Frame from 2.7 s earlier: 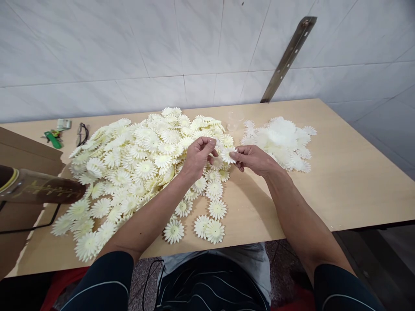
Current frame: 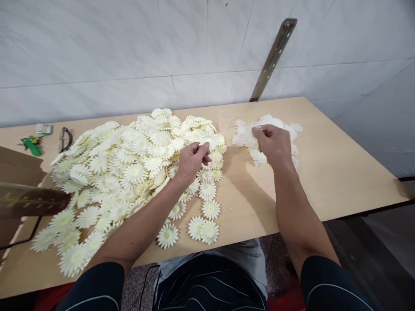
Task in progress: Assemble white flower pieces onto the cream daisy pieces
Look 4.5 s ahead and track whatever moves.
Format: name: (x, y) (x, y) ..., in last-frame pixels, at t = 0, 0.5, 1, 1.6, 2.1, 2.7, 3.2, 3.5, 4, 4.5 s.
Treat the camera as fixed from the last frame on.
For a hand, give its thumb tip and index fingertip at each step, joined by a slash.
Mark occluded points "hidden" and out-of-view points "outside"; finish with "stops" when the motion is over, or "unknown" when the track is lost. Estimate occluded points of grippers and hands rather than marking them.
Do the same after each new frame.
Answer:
small stack of white flower pieces: (207, 147) (212, 151) (217, 152) (219, 156) (218, 152) (218, 151) (217, 145) (215, 149) (212, 152) (212, 152)
left hand: (213, 140)/(208, 153) (219, 147)/(211, 158) (220, 154)/(212, 163) (219, 150)/(214, 155) (218, 148)/(212, 151) (219, 146)/(213, 149) (220, 155)/(213, 148) (214, 153)/(212, 149) (216, 149)/(212, 153) (213, 151)/(213, 155)
right hand: (253, 128)/(256, 135) (283, 116)/(281, 119) (214, 152)/(224, 159) (210, 152)/(228, 162) (218, 145)/(227, 160) (218, 144)/(228, 159) unknown

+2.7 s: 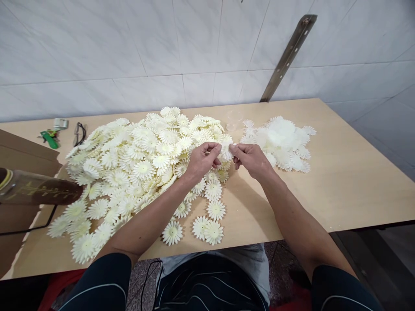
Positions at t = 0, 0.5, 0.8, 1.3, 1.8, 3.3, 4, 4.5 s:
left hand: (227, 146)/(220, 149) (228, 156)/(221, 148) (221, 153)/(220, 149) (223, 149)/(219, 153) (221, 151)/(220, 155) (219, 148)/(215, 155) (225, 148)/(219, 155) (223, 151)/(220, 154)

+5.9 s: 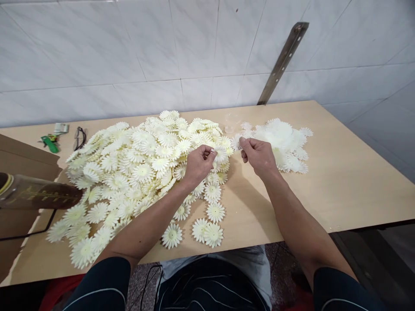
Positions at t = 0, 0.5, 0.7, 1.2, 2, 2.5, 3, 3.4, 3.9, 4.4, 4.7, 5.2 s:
small stack of white flower pieces: (219, 155) (220, 155) (220, 154) (223, 159) (226, 156) (226, 151) (225, 148) (221, 151) (220, 147) (220, 148) (220, 149) (219, 152)
left hand: (216, 152)/(214, 154) (220, 150)/(217, 156) (221, 151)/(218, 156) (224, 150)/(220, 157) (228, 156)/(224, 150) (223, 153)/(222, 150) (230, 151)/(223, 155) (217, 145)/(213, 154) (213, 143)/(210, 153) (214, 143)/(210, 154) stops
right hand: (237, 135)/(244, 155) (266, 127)/(269, 127) (223, 149)/(227, 157) (219, 150)/(235, 162) (222, 147)/(239, 162) (221, 156)/(227, 160) (220, 154)/(229, 162) (220, 154)/(230, 161) (227, 150)/(232, 158) (230, 145)/(237, 157) (225, 151)/(230, 156) (221, 152)/(230, 159)

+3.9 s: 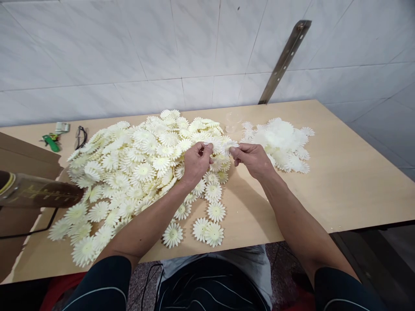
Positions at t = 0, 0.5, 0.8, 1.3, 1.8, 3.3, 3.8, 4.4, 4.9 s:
small stack of white flower pieces: (221, 146) (221, 147) (221, 148) (220, 151) (223, 155) (220, 151) (215, 145) (217, 147) (224, 155)
left hand: (214, 142)/(211, 152) (215, 142)/(211, 153) (215, 142)/(211, 153) (214, 145)/(213, 151) (222, 153)/(225, 153) (211, 148)/(215, 152) (210, 146)/(212, 150) (213, 149)/(215, 152) (220, 153)/(223, 155)

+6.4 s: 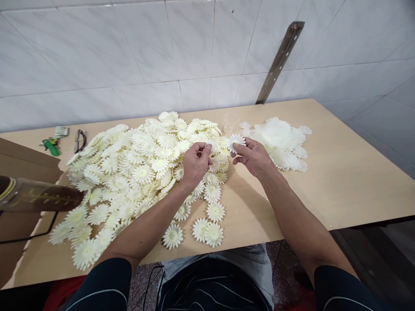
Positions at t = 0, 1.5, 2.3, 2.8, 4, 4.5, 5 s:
small stack of white flower pieces: (215, 149) (215, 149) (222, 158) (221, 156) (218, 152) (216, 152) (227, 155)
left hand: (213, 143)/(209, 150) (214, 144)/(211, 150) (223, 146)/(216, 155) (218, 146)/(213, 156) (224, 148)/(218, 156) (219, 149)/(217, 156) (220, 158)/(225, 157)
right hand: (230, 145)/(236, 147) (232, 144)/(238, 153) (217, 152)/(239, 162) (220, 153)/(241, 163) (220, 152)/(227, 155) (260, 133)/(261, 136) (228, 143)/(230, 157)

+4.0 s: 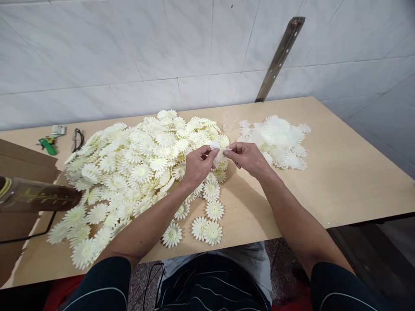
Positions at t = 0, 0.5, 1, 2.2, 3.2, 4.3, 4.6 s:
small stack of white flower pieces: (217, 151) (215, 150) (226, 154) (223, 154) (220, 153) hidden hidden
left hand: (223, 146)/(216, 155) (218, 148)/(216, 154) (219, 156)/(224, 155) (225, 150)/(218, 158) (220, 138)/(215, 155) (218, 150)/(218, 155) (223, 173)/(224, 167)
right hand: (219, 151)/(226, 154) (259, 131)/(260, 134) (227, 141)/(229, 156) (222, 147)/(225, 150) (220, 150)/(225, 147) (289, 128)/(286, 122) (232, 147)/(228, 147)

